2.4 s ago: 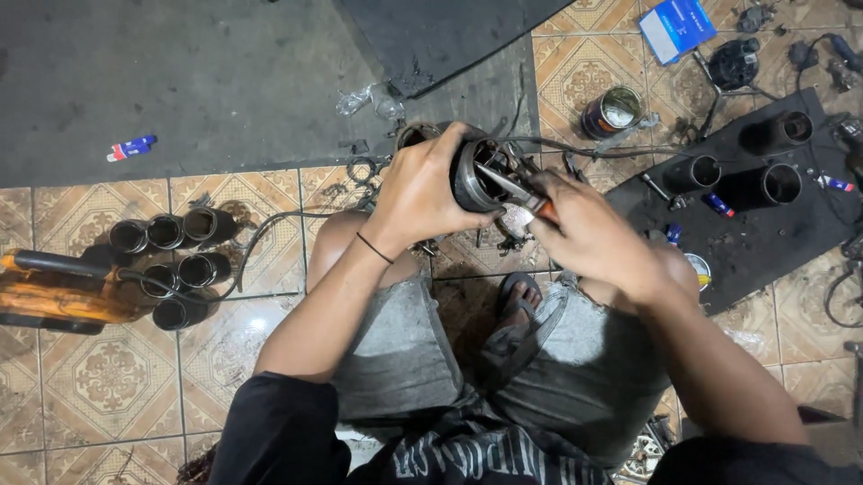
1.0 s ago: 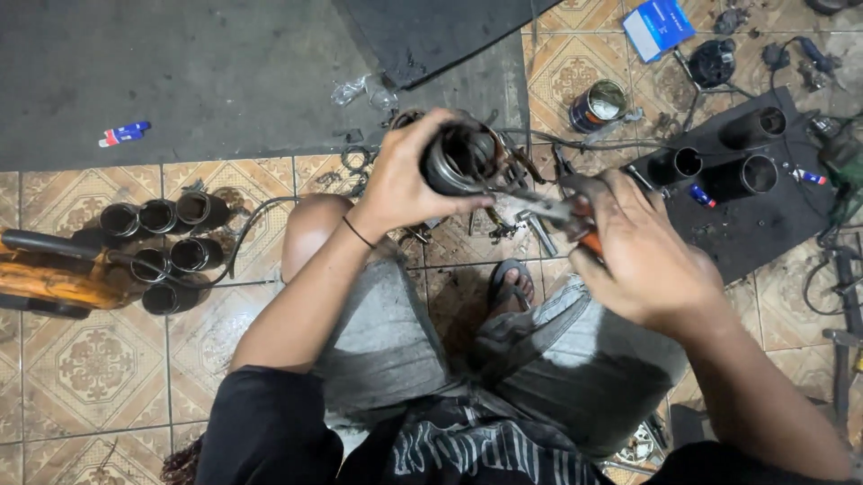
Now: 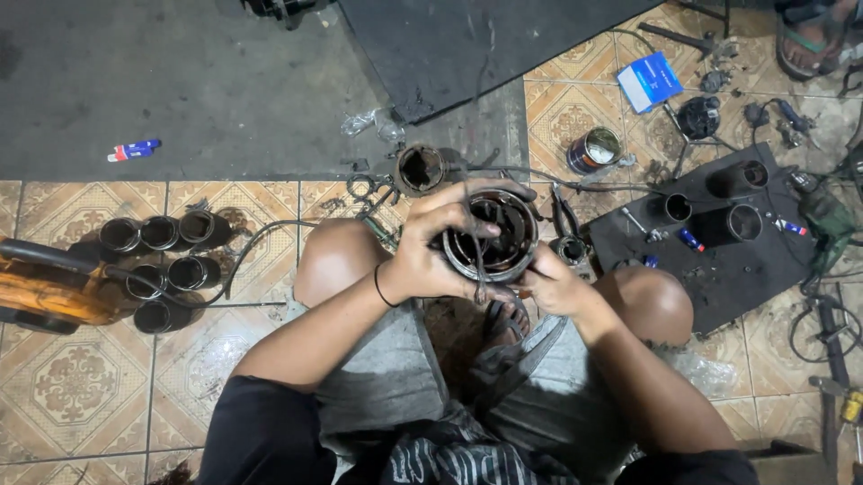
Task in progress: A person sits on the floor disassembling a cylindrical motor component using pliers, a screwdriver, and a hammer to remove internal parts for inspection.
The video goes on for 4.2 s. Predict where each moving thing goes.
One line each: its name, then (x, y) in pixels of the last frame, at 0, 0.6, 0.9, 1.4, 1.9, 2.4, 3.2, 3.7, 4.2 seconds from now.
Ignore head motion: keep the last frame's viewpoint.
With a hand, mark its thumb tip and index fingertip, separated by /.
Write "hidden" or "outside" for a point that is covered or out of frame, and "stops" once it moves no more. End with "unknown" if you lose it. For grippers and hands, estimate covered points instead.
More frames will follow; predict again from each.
dark cylindrical motor housing: (489, 236) (421, 129) (427, 142) (484, 196) (491, 206) (512, 207) (467, 202) (495, 239) (443, 129)
orange-handled long-nose pliers: (523, 280) (460, 253) (527, 264) (570, 214) (555, 213) (560, 227) (533, 252) (510, 257) (483, 262)
left hand: (515, 295)/(498, 232) (377, 102)/(428, 93) (434, 147)/(401, 90) (508, 234)/(469, 127) (505, 241)/(483, 145) (508, 245)/(504, 148) (483, 266)/(441, 145) (514, 306)/(488, 182) (414, 125)/(436, 114)
right hand: (504, 274)/(492, 257) (467, 285)/(471, 285) (546, 288)/(551, 300) (592, 259)/(608, 241) (566, 241)/(576, 233) (597, 271)/(608, 269) (558, 275)/(532, 259) (537, 280)/(520, 267) (471, 296)/(500, 302)

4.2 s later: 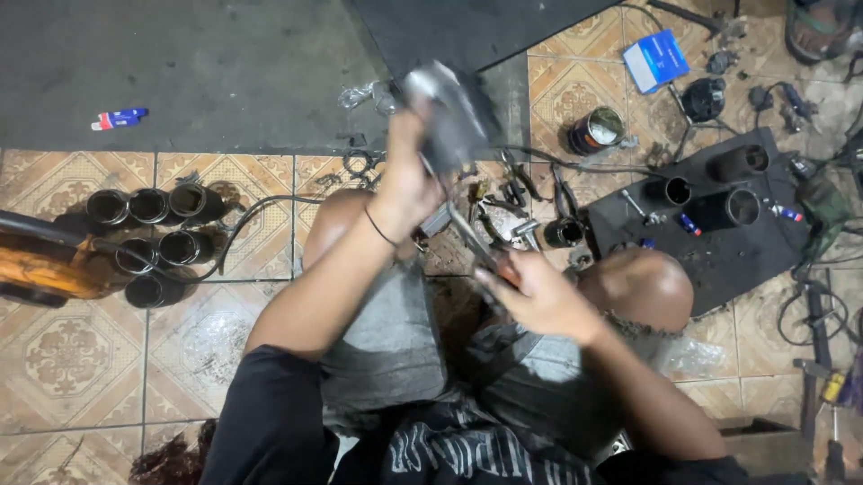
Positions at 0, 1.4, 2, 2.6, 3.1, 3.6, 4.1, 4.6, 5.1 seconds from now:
dark cylindrical motor housing: (448, 116) (498, 180) (497, 190) (471, 169) (479, 180) (484, 183) (482, 180) (429, 117) (450, 134)
orange-handled long-nose pliers: (485, 253) (563, 184) (598, 190) (626, 196) (532, 182) (530, 193) (528, 202) (483, 217) (458, 191)
left hand: (419, 110)/(441, 101) (505, 215)/(495, 126) (498, 218)/(497, 96) (491, 206)/(474, 102) (491, 221)/(474, 109) (493, 226)/(486, 110) (502, 220)/(495, 152) (394, 86)/(424, 84) (429, 98)/(450, 104)
right hand: (472, 287)/(502, 294) (598, 206)/(598, 169) unknown

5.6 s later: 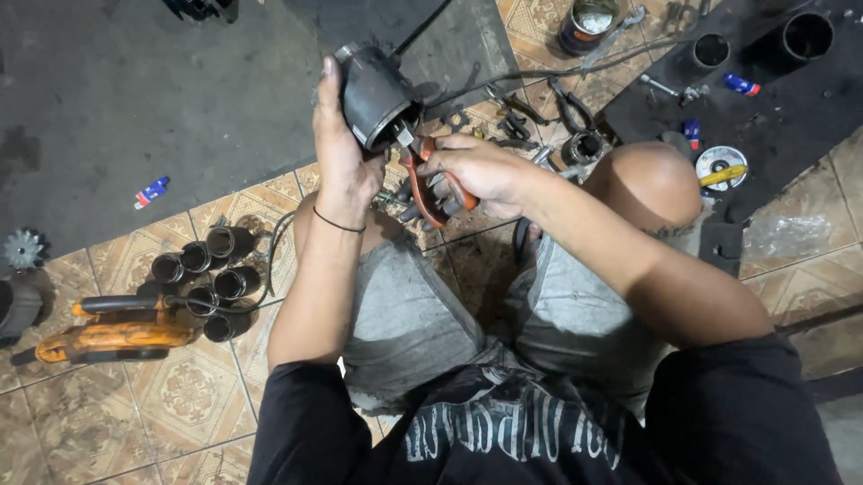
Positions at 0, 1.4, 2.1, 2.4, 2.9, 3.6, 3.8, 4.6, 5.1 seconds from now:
dark cylindrical motor housing: (374, 97) (359, 105) (438, 161) (434, 156) (412, 150) (421, 153) (423, 153) (432, 185) (431, 194)
orange-handled long-nose pliers: (415, 155) (503, 174) (498, 118) (580, 77) (714, 8) (499, 155) (489, 160) (544, 167) (507, 179)
left hand: (326, 70)/(362, 60) (347, 98)/(331, 58) (471, 196)/(384, 72) (460, 191)/(401, 68) (439, 186)/(402, 87) (441, 191)/(409, 101) (444, 193)/(413, 103) (443, 227)/(437, 121) (434, 241)/(452, 138)
right hand: (433, 166)/(421, 163) (536, 197)/(516, 202) (543, 147)/(519, 81) (690, 88)/(653, 56) (739, 42)/(725, 60) (522, 188)/(498, 143) (516, 190)/(494, 151) (574, 192)/(538, 146) (526, 207)/(498, 165)

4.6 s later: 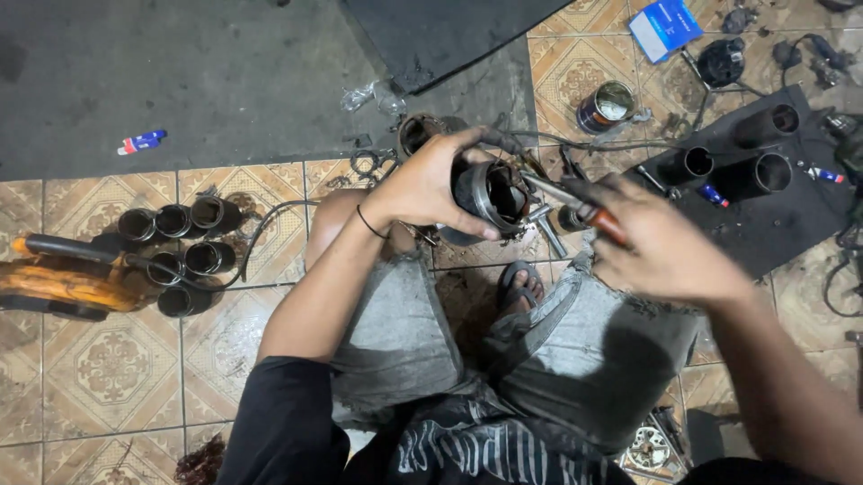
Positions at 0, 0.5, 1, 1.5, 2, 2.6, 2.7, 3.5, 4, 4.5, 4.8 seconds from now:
dark cylindrical motor housing: (485, 198) (484, 206) (468, 195) (469, 194) (458, 206) (458, 208) (454, 200) (458, 189) (465, 190) (464, 165) (487, 211)
orange-handled long-nose pliers: (583, 207) (551, 210) (659, 196) (560, 200) (568, 184) (567, 172) (590, 164) (557, 191) (545, 208) (610, 211) (547, 243)
left hand: (487, 239)/(504, 143) (476, 251)/(515, 161) (466, 235)/(494, 164) (462, 221)/(490, 165) (448, 218)/(481, 160) (453, 216)/(479, 156) (455, 210)/(480, 148) (460, 210)/(493, 146) (481, 228)/(498, 160) (474, 217)/(470, 171) (495, 271)/(497, 217)
right hand: (605, 235)/(582, 187) (563, 238)/(545, 195) (652, 236)/(658, 188) (563, 238)/(557, 177) (581, 219)/(566, 174) (558, 198)/(554, 170) (574, 188)/(570, 153) (565, 223)/(551, 165) (564, 228)/(550, 197) (629, 237)/(604, 205) (544, 264)/(532, 253)

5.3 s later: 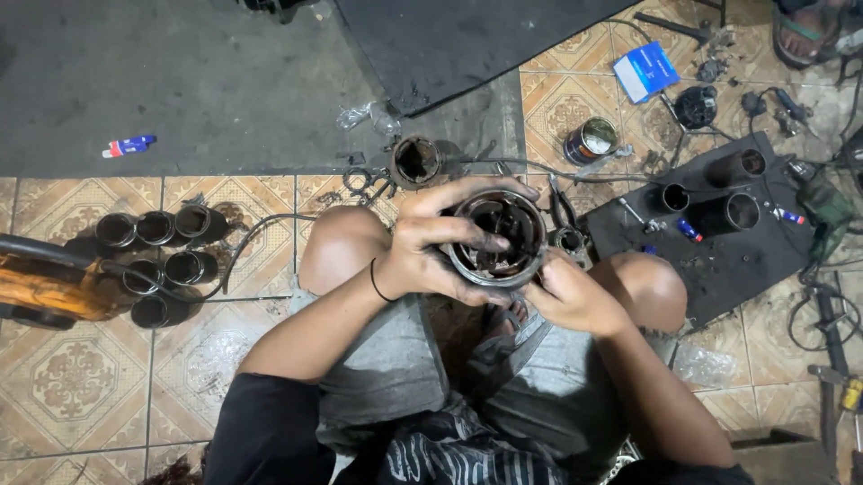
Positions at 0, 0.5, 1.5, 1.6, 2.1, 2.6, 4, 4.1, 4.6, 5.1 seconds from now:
dark cylindrical motor housing: (496, 238) (493, 238) (480, 224) (465, 209) (408, 128) (443, 140) (474, 189) (475, 193) (475, 199) (486, 217)
orange-handled long-nose pliers: (537, 278) (541, 281) (528, 275) (506, 276) (513, 252) (485, 207) (577, 207) (565, 206) (524, 212) (731, 95)
left hand: (502, 299)/(503, 249) (501, 291)/(496, 247) (474, 254)/(466, 208) (445, 213)/(450, 172) (358, 99)/(400, 95) (407, 112)/(432, 100) (491, 229)/(470, 130) (492, 234)/(480, 137) (488, 239)/(479, 139) (487, 258)/(508, 188)
right hand: (516, 283)/(504, 276) (507, 297)/(526, 296) (500, 290)/(530, 289) (492, 290)/(518, 288) (505, 272)/(506, 274) (482, 215)/(512, 240) (594, 241)/(595, 219) (592, 237)/(603, 229) (550, 236)/(562, 221) (708, 95)/(735, 109)

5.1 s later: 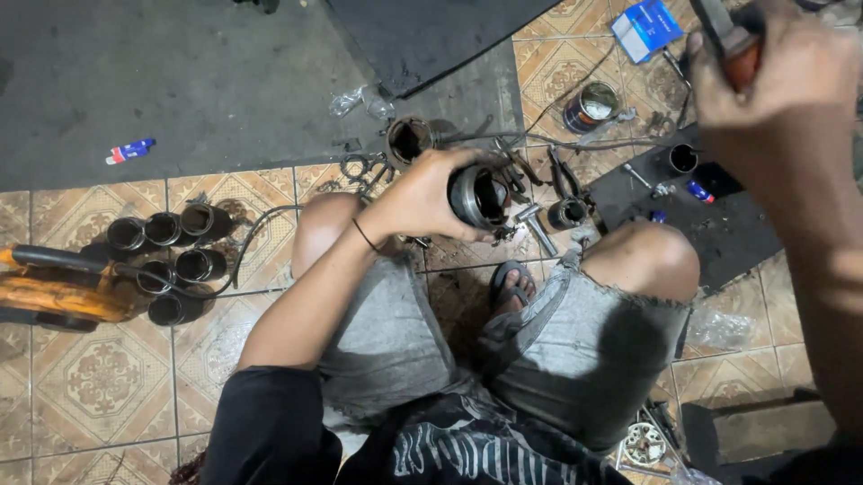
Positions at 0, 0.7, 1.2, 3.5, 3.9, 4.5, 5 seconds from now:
dark cylindrical motor housing: (477, 195) (468, 186) (465, 186) (357, 103) (383, 107) (395, 113) (395, 111)
orange-handled long-nose pliers: (728, 38) (688, 142) (564, 188) (615, 143) (484, 166) (478, 166) (449, 191)
left hand: (481, 237)/(497, 163) (483, 224)/(490, 150) (480, 225)/(479, 147) (301, 85)/(365, 75) (332, 83)/(386, 81) (347, 88)/(399, 83) (349, 83)/(396, 85)
right hand: (703, 40)/(734, 53) (688, 184)/(688, 184) (584, 217)/(593, 193) (623, 165)/(621, 165) (495, 189)/(496, 164) (504, 192)/(501, 158) (467, 202)/(471, 175)

